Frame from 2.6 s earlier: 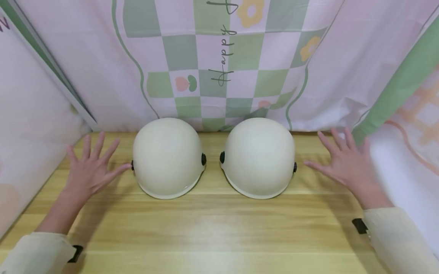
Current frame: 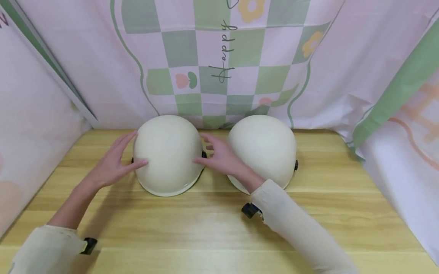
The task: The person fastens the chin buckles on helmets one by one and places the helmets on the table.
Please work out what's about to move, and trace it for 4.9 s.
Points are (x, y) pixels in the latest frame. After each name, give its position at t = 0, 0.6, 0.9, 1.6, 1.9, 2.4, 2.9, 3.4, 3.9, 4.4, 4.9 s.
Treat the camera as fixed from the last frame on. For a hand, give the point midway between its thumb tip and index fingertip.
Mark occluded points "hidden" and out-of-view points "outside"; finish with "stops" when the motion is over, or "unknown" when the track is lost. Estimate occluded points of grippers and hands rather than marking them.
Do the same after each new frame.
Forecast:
cream helmet with chin strap: (169, 155) (168, 155) (168, 154) (164, 154) (163, 151) (163, 148) (163, 147) (163, 145) (162, 144) (160, 144) (157, 146)
left hand: (151, 146) (148, 147) (150, 146) (143, 145) (139, 143) (138, 141) (138, 141) (139, 143) (144, 143) (150, 139) (143, 141)
right hand: (206, 146) (203, 144) (203, 145) (200, 141) (200, 137) (200, 135) (200, 135) (200, 131) (197, 128) (195, 128) (189, 126)

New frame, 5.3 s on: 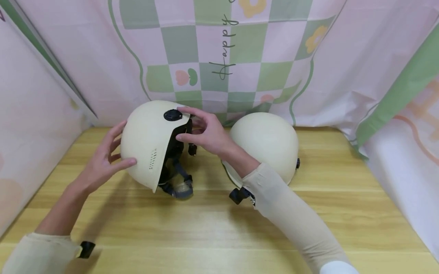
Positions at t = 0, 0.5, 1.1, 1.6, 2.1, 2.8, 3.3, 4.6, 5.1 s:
cream helmet with chin strap: (156, 145) (152, 148) (146, 146) (141, 146) (139, 144) (145, 145) (150, 148) (155, 153) (152, 158)
left hand: (142, 140) (141, 138) (131, 129) (118, 126) (114, 126) (120, 138) (124, 142) (131, 148) (139, 153)
right hand: (187, 122) (183, 124) (195, 145) (199, 162) (203, 170) (203, 178) (206, 186) (200, 164) (194, 156)

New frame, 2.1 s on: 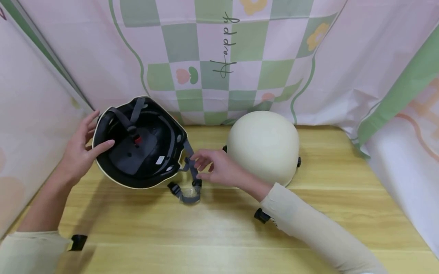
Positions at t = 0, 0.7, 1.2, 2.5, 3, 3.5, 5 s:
cream helmet with chin strap: (140, 142) (146, 144) (151, 147) (156, 152) (153, 156) (150, 155) (153, 153)
left hand: (115, 125) (121, 136) (125, 140) (132, 146) (140, 151) (141, 154) (142, 140)
right hand: (203, 169) (204, 176) (206, 185) (200, 163) (195, 155) (190, 149) (178, 137)

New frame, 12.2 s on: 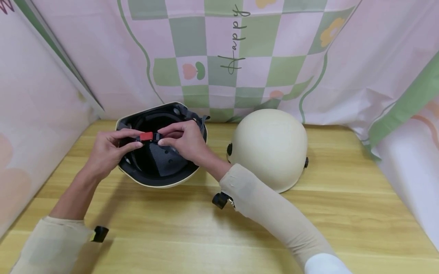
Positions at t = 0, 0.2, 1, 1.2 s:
left hand: (152, 139) (153, 139) (142, 136) (138, 133)
right hand: (167, 137) (167, 137) (185, 122) (196, 120)

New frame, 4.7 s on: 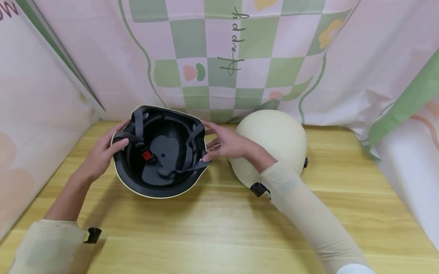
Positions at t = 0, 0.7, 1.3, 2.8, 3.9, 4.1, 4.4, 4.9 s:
left hand: (138, 129) (135, 130) (132, 130) (146, 132) (156, 128) stops
right hand: (212, 138) (211, 141) (209, 143) (206, 153) (205, 150) (204, 132) (188, 112) (171, 115)

